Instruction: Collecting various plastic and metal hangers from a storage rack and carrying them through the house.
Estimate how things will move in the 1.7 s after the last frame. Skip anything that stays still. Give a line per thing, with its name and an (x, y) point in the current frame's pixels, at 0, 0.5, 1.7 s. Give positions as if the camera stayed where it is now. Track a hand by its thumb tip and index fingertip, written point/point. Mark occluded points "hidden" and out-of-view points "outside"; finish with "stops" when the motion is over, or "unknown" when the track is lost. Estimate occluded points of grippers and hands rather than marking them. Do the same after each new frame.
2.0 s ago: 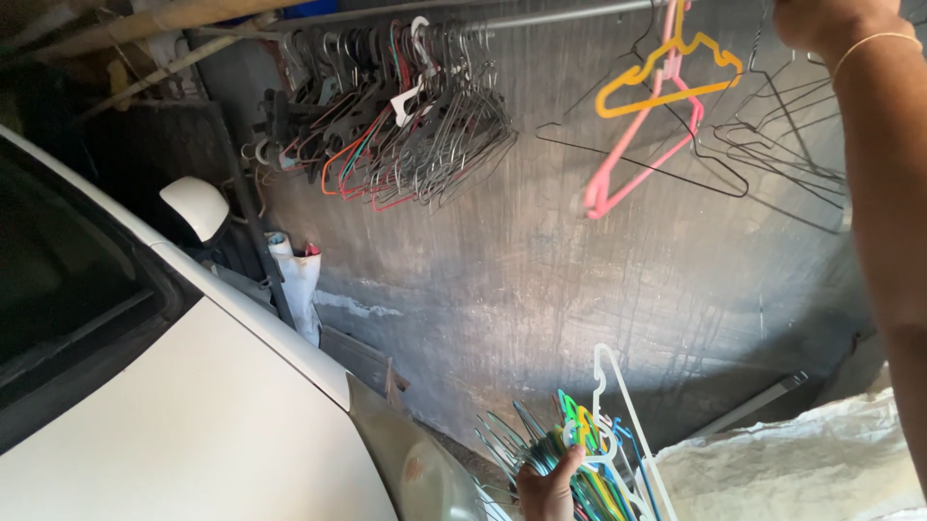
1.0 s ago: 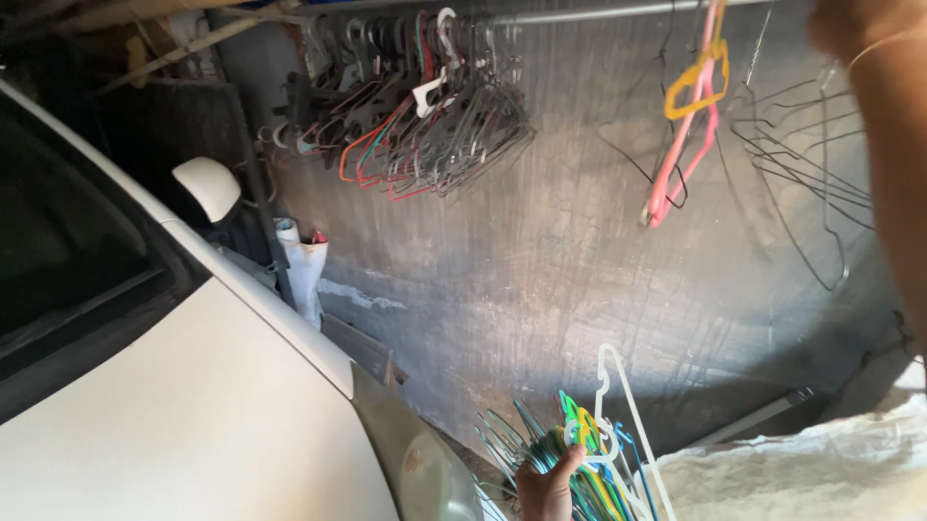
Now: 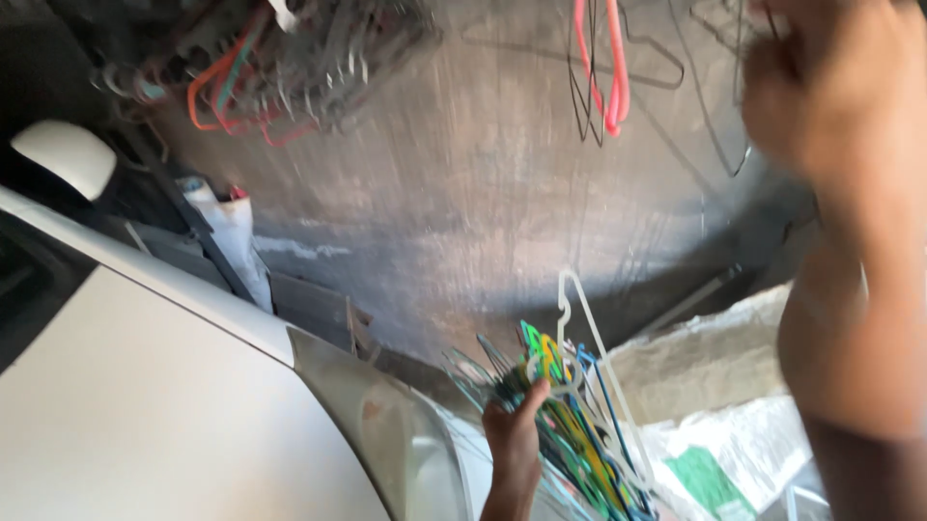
thin wire hanger: (724, 255) (717, 470) (621, 382)
left hand: (542, 384)/(534, 372) (566, 390)/(554, 376) (593, 416)/(583, 400)
right hand: (786, 64)/(777, 50) (676, 380)/(674, 330) (587, 468)/(587, 407)

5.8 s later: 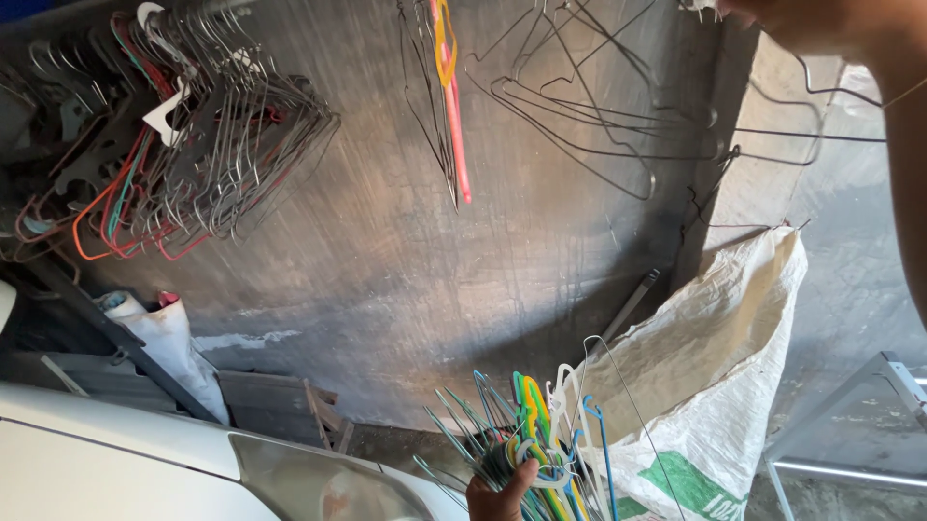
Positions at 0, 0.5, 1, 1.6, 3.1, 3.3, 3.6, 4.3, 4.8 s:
bundle of assorted hangers: hidden hidden (549, 453) (547, 446) (509, 439) (503, 445) (496, 448) stops
thin wire hanger: (826, 113) (829, 98) (837, 114) (722, 447) (577, 412) (576, 415) (566, 416) hidden hidden
dark wire hanger: hidden hidden hidden hidden (468, 115) (468, 115) (484, 113) (469, 96) (467, 100)
right hand: (550, 458)/(509, 434) (572, 455)/(522, 428) outside/(888, 324) (726, 399)/(709, 380) (434, 42)/(413, 27) (469, 21)/(460, 12) (489, 21)/(491, 17) (412, 41)/(424, 43) (427, 25)/(426, 27)

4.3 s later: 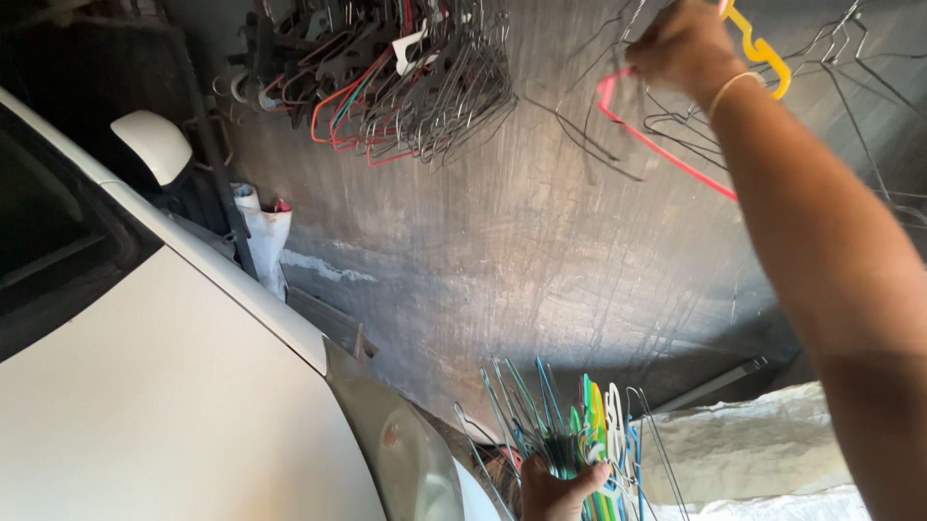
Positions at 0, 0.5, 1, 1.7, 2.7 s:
bundle of assorted hangers: (568, 444) (561, 443) (576, 451) (569, 459) (558, 424)
dark wire hanger: (684, 123) (682, 126) (726, 156) (688, 465) (613, 411)
left hand: (597, 472)/(587, 452) (591, 469)/(575, 455) (603, 475)/(593, 460) (578, 451)/(563, 441) (582, 443)/(567, 428)
right hand: (633, 60)/(642, 65) (655, 51)/(652, 51) (695, 60)/(697, 64) (679, 392)/(667, 357) (602, 486)/(589, 429)

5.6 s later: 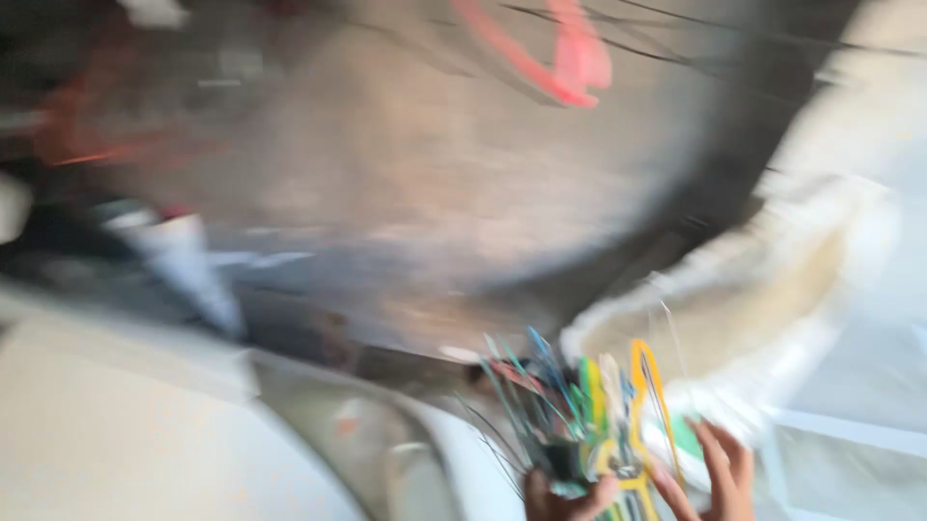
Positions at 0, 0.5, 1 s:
right hand: (663, 471)/(700, 434) outside unknown

